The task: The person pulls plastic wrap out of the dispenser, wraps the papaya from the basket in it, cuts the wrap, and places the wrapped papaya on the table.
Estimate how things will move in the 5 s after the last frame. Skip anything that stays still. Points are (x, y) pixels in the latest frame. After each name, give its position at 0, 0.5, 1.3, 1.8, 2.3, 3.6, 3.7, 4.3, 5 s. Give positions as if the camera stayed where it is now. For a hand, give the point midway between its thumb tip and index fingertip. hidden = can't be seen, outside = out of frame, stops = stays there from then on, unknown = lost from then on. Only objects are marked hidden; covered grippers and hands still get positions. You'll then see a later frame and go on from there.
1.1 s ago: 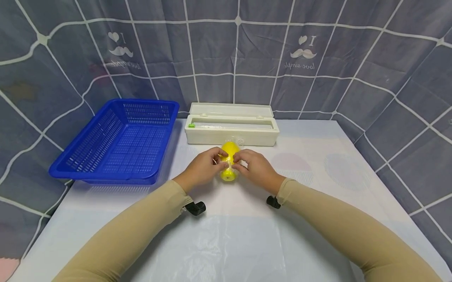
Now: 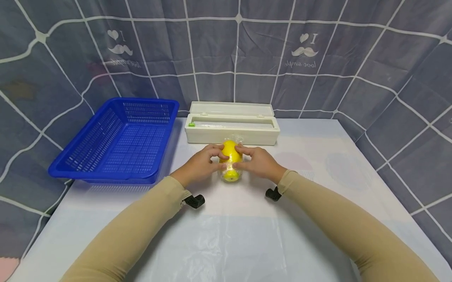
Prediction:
left hand: (225, 164) (223, 165) (226, 164) (224, 164) (224, 165) (224, 159) (226, 159) (234, 160) (226, 186)
right hand: (231, 156) (232, 155) (235, 157) (234, 159) (233, 159) (246, 152) (248, 154) (243, 162) (241, 161)

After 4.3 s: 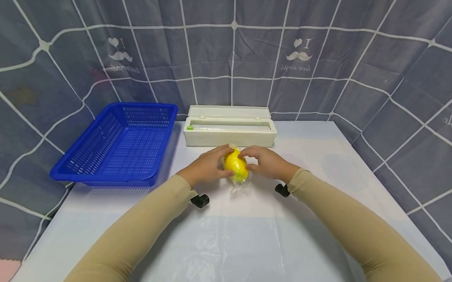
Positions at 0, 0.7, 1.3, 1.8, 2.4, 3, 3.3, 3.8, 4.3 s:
left hand: (232, 162) (223, 187) (227, 174) (226, 171) (229, 171) (230, 175) (230, 166) (228, 164) (228, 153)
right hand: (241, 163) (238, 162) (238, 163) (231, 175) (233, 169) (233, 164) (230, 164) (232, 159) (230, 159)

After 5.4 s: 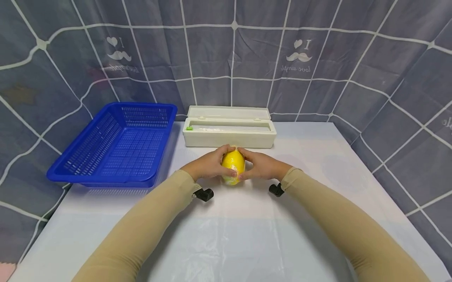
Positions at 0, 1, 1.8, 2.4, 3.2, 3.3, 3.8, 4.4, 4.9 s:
yellow papaya in plastic wrap: (233, 167) (232, 166) (226, 166) (229, 167) (226, 167) (226, 168) (223, 169) (231, 168) (232, 168)
left hand: (234, 161) (231, 160) (221, 162) (220, 164) (221, 165) (221, 164) (217, 166) (226, 168) (226, 169)
right hand: (234, 162) (233, 162) (228, 168) (233, 166) (229, 167) (230, 167) (227, 168) (235, 169) unknown

